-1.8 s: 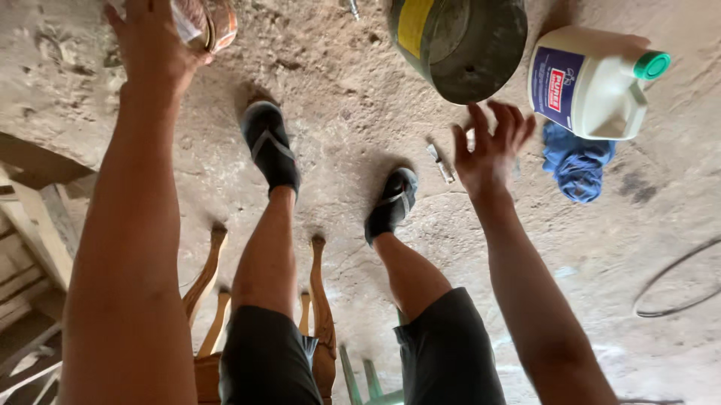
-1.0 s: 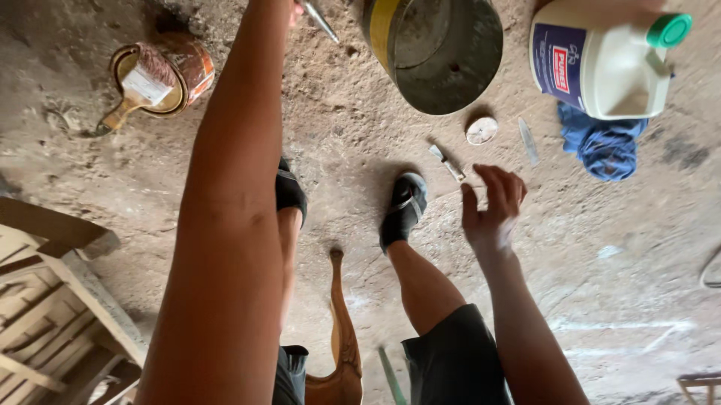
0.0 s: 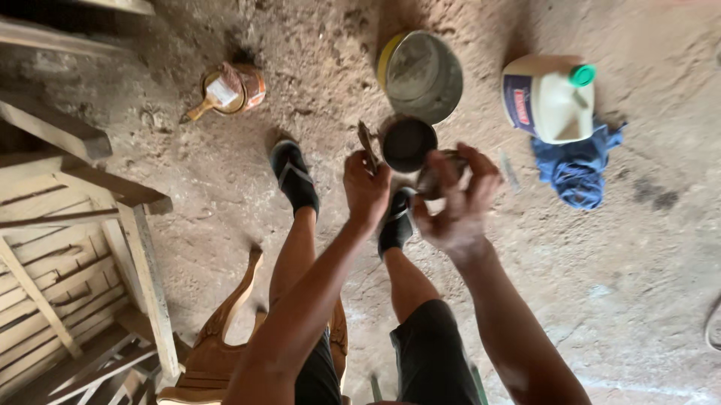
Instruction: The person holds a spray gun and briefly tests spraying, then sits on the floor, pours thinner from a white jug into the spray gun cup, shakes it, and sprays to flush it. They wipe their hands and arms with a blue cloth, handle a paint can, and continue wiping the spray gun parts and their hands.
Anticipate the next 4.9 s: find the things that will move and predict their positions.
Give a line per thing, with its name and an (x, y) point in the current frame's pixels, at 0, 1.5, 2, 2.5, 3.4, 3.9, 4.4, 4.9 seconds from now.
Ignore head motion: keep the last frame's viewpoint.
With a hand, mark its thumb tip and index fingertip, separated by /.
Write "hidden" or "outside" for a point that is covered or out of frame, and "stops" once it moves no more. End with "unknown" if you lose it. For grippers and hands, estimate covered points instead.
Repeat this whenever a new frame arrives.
metal spray gun with cup: (397, 144) (450, 72) (466, 97) (462, 127) (449, 105) (467, 87) (441, 93) (439, 87)
round spray cup lid: (442, 174) (471, 83) (484, 121) (459, 143) (449, 142) (483, 112) (450, 121) (447, 98)
left hand: (381, 162)/(372, 162) (440, 95)/(427, 85) (447, 110)/(434, 116) (448, 132)/(446, 123) (426, 125)/(423, 106) (444, 105)/(435, 99) (426, 114)/(432, 93) (419, 109)/(429, 104)
right hand: (421, 189)/(439, 151) (439, 101)/(485, 52) (569, 114)/(564, 67) (467, 131)/(481, 98) (497, 125)/(543, 82) (450, 134)/(519, 90) (431, 119)/(474, 86) (415, 94)/(470, 59)

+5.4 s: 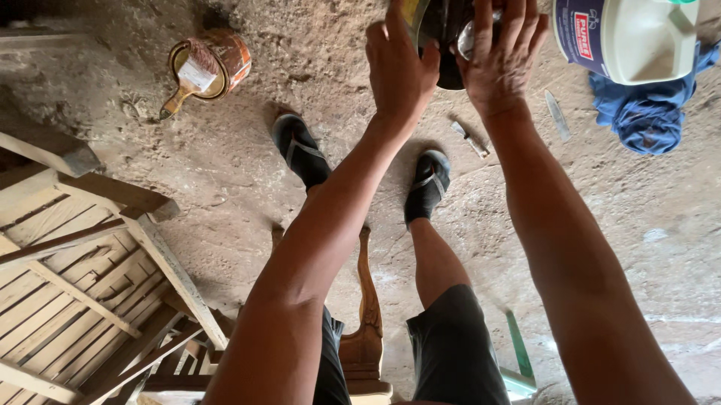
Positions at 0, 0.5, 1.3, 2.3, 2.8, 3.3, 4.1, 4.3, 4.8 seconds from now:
metal spray gun with cup: (456, 28) (454, 37) (434, 35) hidden hidden hidden hidden hidden hidden
round spray cup lid: (475, 38) (477, 43) (456, 42) hidden hidden hidden hidden hidden hidden
open green and yellow tin: (442, 39) (439, 52) (413, 52) hidden hidden hidden hidden hidden hidden
blue cloth: (644, 110) (644, 110) (644, 110) (644, 110) (644, 110) (644, 110) (644, 110) (644, 110) (662, 104)
left hand: (430, 45)/(402, 5) (435, 63)/(402, 23) (395, 93)/(375, 59) (118, 127)/(68, 75) outside (98, 7)/outside (366, 189)/(351, 161) (412, 193)/(399, 166) (498, 179)/(488, 155)
right hand: (443, 41)/outside (452, 46)/outside (456, 103)/(466, 91) unknown

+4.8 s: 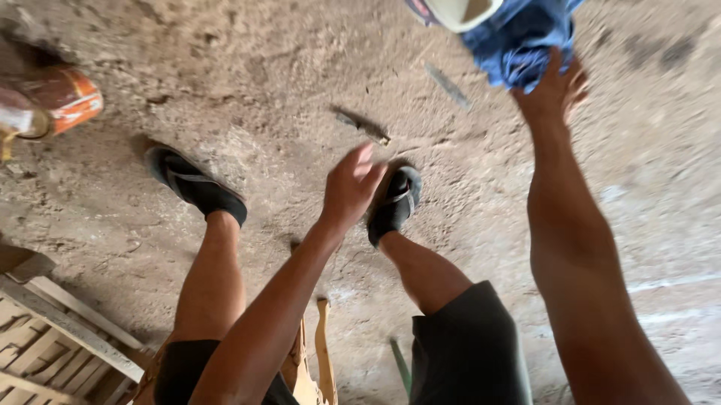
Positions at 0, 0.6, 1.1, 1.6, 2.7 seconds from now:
blue cloth: (524, 43) (565, 7) (565, 7) (565, 7) outside
small scraper with handle: (363, 126) (352, 131) (168, 38) hidden hidden
flat steel knife blade: (447, 85) (437, 109) outside hidden hidden
left hand: (383, 164)/(371, 140) (368, 128)/(361, 140) (193, 68)/(201, 81) unknown
right hand: (509, 81)/(557, 37) (434, 124)/(442, 118) (281, 62)/(286, 62) outside outside

